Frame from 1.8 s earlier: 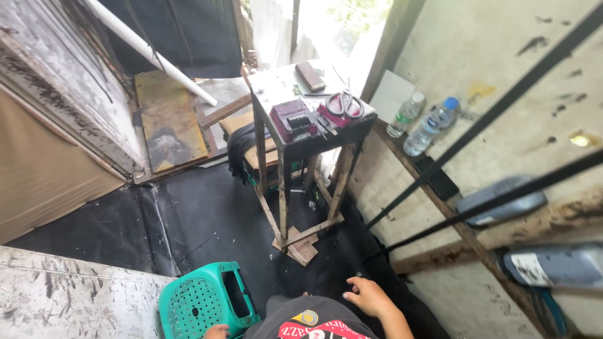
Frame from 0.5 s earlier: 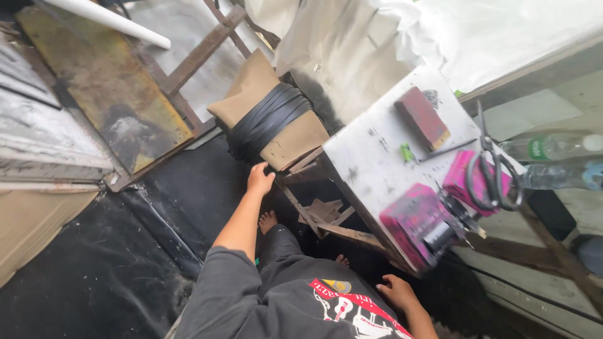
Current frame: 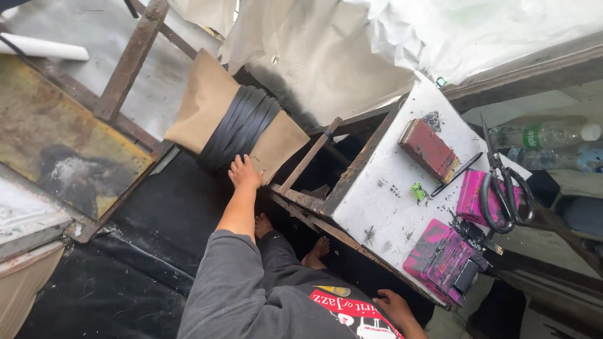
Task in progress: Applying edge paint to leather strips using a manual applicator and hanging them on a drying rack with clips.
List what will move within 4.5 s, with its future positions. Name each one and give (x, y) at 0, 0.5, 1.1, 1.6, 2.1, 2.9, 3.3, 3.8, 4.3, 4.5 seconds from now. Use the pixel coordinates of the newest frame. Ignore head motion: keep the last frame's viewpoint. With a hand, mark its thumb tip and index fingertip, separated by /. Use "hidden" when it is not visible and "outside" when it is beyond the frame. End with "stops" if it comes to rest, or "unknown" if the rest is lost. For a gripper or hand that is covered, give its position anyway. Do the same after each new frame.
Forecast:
black leather strip: hidden hidden (251, 142) (255, 153) (283, 237) (336, 311) (336, 303) (342, 283) (336, 271) (335, 271)
left hand: (262, 172)/(244, 155) (254, 171)/(245, 154) (253, 166)/(250, 160) (259, 175)/(260, 169) (280, 232)/(284, 225) (291, 284)/(300, 270) (297, 270)/(309, 256) (339, 301)/(345, 276) (334, 289)/(336, 264) (333, 287)/(329, 266)
right hand: (374, 299)/(378, 293) (370, 305)/(375, 300) (369, 310)/(374, 305) (362, 301)/(364, 290) (333, 290)/(333, 262) outside outside outside outside (489, 275)/(489, 262)

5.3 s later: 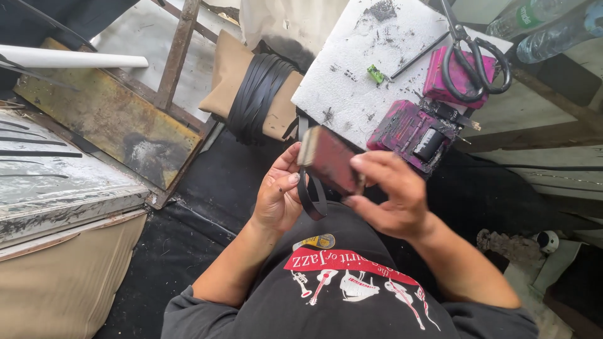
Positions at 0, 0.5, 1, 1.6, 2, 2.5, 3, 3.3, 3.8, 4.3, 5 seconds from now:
black leather strip: (303, 184) (315, 197) (320, 200) (325, 207) (332, 174) (329, 174) (328, 173) (315, 205) (314, 204) (316, 197) (317, 185)
reddish-brown sanding block: (331, 161) (334, 165) (338, 174) (336, 185) (325, 214) (320, 214) (322, 211) (333, 174) (337, 176) (341, 172) (345, 164)
left hand: (298, 175)/(297, 147) (313, 194)/(319, 157) (320, 194)/(327, 156) (325, 190)/(333, 148) (322, 190)/(330, 147) (322, 191)/(329, 145) (317, 192)/(327, 147) (319, 195)/(326, 148) (310, 198)/(313, 153) (314, 199)/(318, 150) (313, 197)/(312, 145)
right hand: (345, 196)/(353, 162) (349, 194)/(355, 168) (353, 204)/(356, 183) (354, 214)/(355, 193) (346, 239)/(347, 216) (342, 234)/(339, 212) (343, 232)/(342, 208) (350, 200)/(352, 179) (358, 203)/(357, 180) (359, 198)/(361, 174) (351, 199)/(363, 170)

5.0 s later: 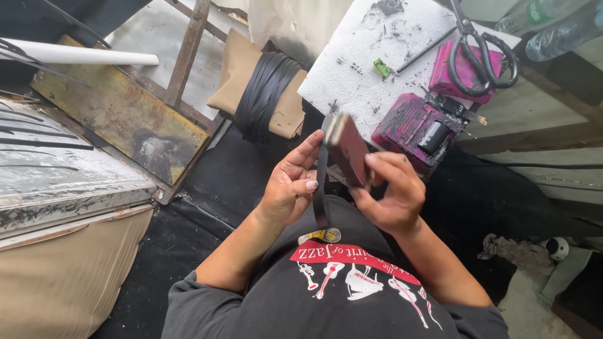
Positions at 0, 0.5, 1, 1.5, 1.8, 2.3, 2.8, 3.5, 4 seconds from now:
black leather strip: (321, 174) (320, 191) (326, 185) (321, 190) (319, 142) (322, 166) (321, 165) (322, 195) (311, 163)
reddish-brown sanding block: (349, 153) (332, 169) (339, 143) (333, 165) (333, 184) (373, 207) (356, 165) (332, 168) (347, 217)
left hand: (316, 185)/(317, 135) (318, 176)/(319, 126) (322, 180)/(320, 130) (318, 172)/(315, 124) (314, 170)/(311, 124) (318, 177)/(315, 128) (318, 180)/(313, 130) (320, 182)/(312, 131) (311, 180)/(300, 128)
right hand: (354, 187)/(367, 159) (339, 206)/(349, 179) (344, 181)/(358, 155) (341, 200)/(351, 174) (344, 217)/(355, 188) (370, 242)/(352, 194) (351, 201)/(354, 162) (336, 205)/(349, 156) (359, 263)/(341, 214)

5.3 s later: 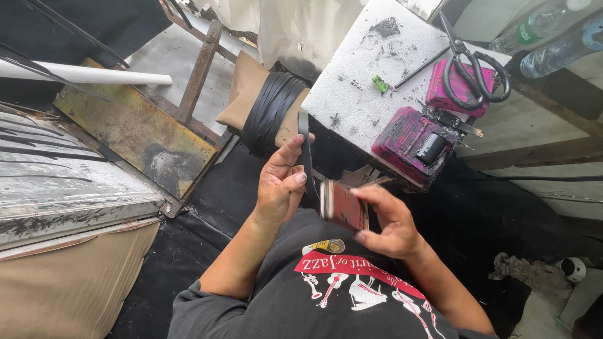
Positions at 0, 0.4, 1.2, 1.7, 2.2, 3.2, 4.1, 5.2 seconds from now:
black leather strip: (307, 162) (303, 166) (303, 172) (300, 213) (315, 189) (314, 172) (304, 192) (302, 192)
reddish-brown sanding block: (344, 206) (312, 213) (336, 157) (310, 191) (341, 154) (306, 196) (330, 164) (326, 167)
left hand: (303, 175)/(297, 138) (295, 198)/(295, 155) (295, 186)/(299, 166) (289, 196)/(302, 153) (307, 204)/(299, 188) (295, 200)/(307, 165) (297, 208)/(303, 168) (300, 200)/(303, 164)
right hand: (355, 236)/(354, 195) (325, 230)/(326, 193) (338, 189)/(347, 153) (323, 216)/(328, 184) (351, 183)/(341, 155) (325, 219)/(326, 197) (336, 197)/(357, 155) (334, 201)/(346, 165)

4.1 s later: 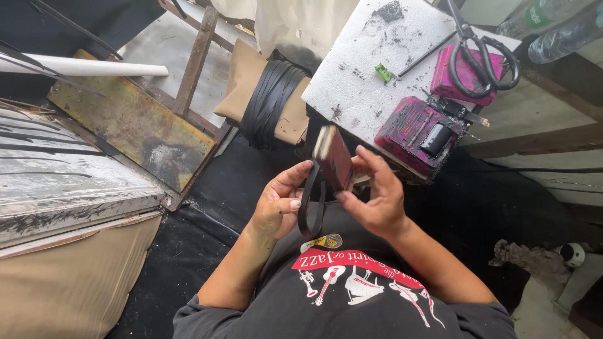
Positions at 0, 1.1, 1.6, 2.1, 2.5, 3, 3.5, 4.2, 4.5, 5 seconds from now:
black leather strip: (308, 188) (306, 188) (299, 205) (297, 182) (295, 180) (296, 191) (321, 172) (388, 178) (378, 179) (391, 225)
reddish-brown sanding block: (334, 159) (330, 163) (317, 178) (348, 150) (345, 162) (392, 28) (396, 39) stops
left hand: (301, 204)/(307, 163) (304, 196)/(306, 159) (297, 207)/(304, 166) (287, 190)/(294, 174) (276, 193)/(281, 185) (289, 203)/(292, 184) (262, 150)/(267, 134) (288, 146)/(283, 150) (282, 154)/(277, 158) (345, 222)/(356, 214)
right hand: (341, 193)/(362, 150) (338, 197)/(351, 160) (331, 198)/(336, 170) (349, 184)/(355, 154) (361, 184)/(371, 147) (366, 70)/(369, 50) (410, 226)/(399, 221) (510, 237)/(541, 215) (502, 231)/(534, 217) (448, 239)/(476, 224)

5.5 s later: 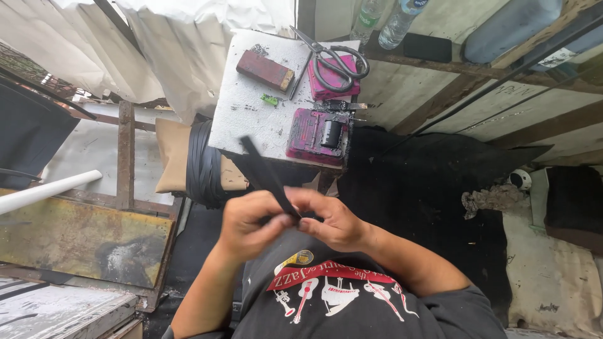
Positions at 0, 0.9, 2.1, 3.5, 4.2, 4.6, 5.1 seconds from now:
black leather strip: (278, 190) (256, 201) (339, 201) (323, 199) (312, 209) (278, 191) (231, 167)
left hand: (292, 216)/(293, 215) (31, 225)/(25, 217) (172, 258)/(174, 258) (292, 216)/(297, 205) (282, 222)/(286, 206) (246, 212)/(242, 193) (194, 185)/(185, 175)
right hand: (297, 216)/(280, 198) (424, 197)/(415, 190) (429, 134)/(422, 121) (356, 130)/(367, 125) (331, 130)/(337, 127) (332, 129)/(335, 126) (330, 129)/(325, 125)

